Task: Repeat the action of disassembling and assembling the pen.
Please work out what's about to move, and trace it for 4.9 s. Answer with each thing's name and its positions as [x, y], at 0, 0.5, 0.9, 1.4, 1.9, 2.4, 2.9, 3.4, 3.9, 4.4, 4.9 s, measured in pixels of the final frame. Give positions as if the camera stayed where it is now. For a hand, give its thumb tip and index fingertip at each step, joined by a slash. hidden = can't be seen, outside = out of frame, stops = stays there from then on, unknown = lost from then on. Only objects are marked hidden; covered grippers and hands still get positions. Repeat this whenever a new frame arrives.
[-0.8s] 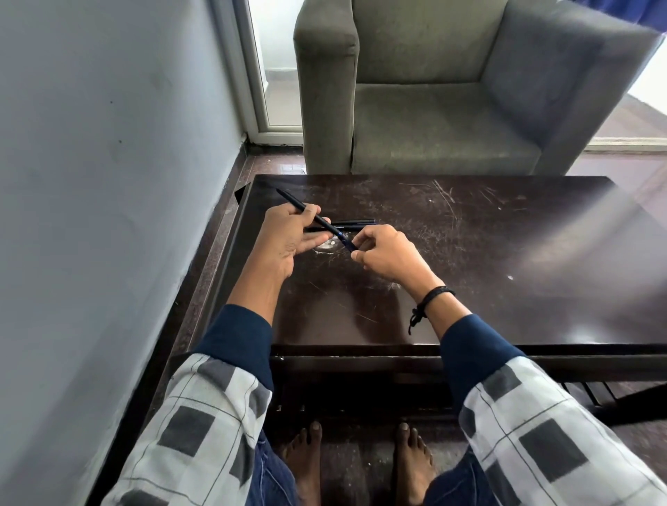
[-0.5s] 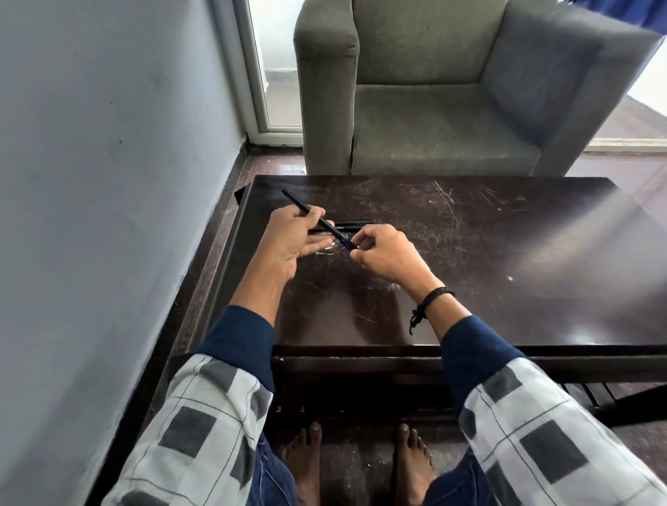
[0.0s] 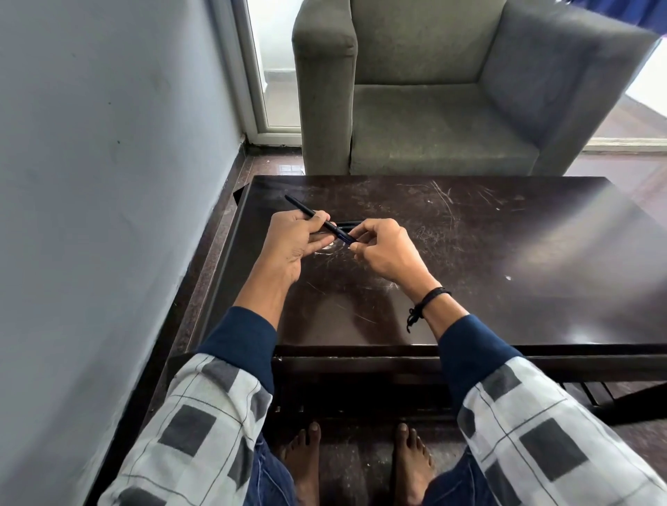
black pen: [323, 222] [325, 224] [344, 231] [343, 234] [342, 235] [341, 234] [345, 233] [342, 234] [342, 234] [342, 234] hidden
bunch of blue pen refills: hidden hidden hidden hidden hidden hidden [418, 279] [420, 281] [363, 287] [291, 289] [290, 287]
left hand: [323, 218]/[329, 221] [325, 221]/[329, 223] [308, 230]/[308, 226] [315, 236]/[317, 230] [312, 233]/[313, 229] [310, 233]/[311, 228] [318, 238]/[319, 231] [312, 244]/[309, 235] [294, 237]/[293, 230] [277, 240]/[278, 237] [293, 291]/[298, 248]
right hand: [353, 245]/[348, 240] [357, 244]/[349, 237] [377, 234]/[371, 227] [378, 235]/[375, 230] [374, 236]/[372, 231] [372, 238]/[373, 230] [400, 233]/[401, 231] [411, 272]/[412, 262] [356, 276]/[357, 271] [287, 273]/[290, 271] [337, 233]/[334, 221]

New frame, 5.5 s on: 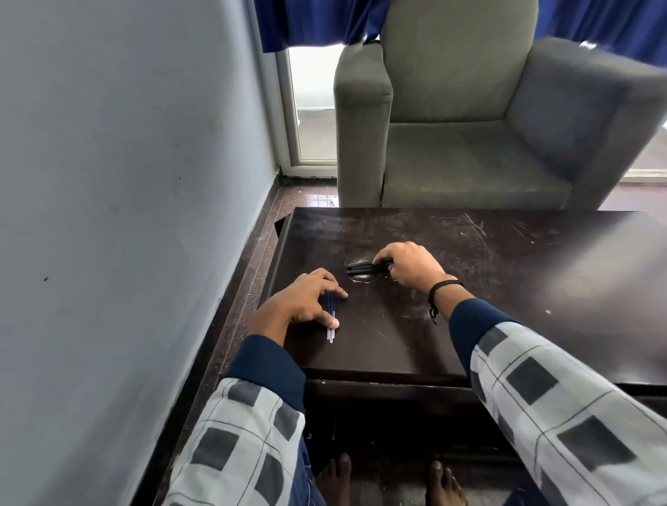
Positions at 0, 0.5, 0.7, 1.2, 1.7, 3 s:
bunch of black pens: [379, 268] [424, 311] [431, 316] [431, 310] stops
left hand: [337, 327]/[347, 297] [346, 312]/[353, 287] [380, 313]/[385, 297] [415, 327]/[413, 307] [426, 335]/[429, 306] [427, 316]/[425, 302]
right hand: [396, 267]/[372, 263] [452, 303]/[427, 306] [458, 309]/[434, 315] [442, 304]/[442, 294] [438, 287]/[441, 282] [441, 293]/[443, 285]

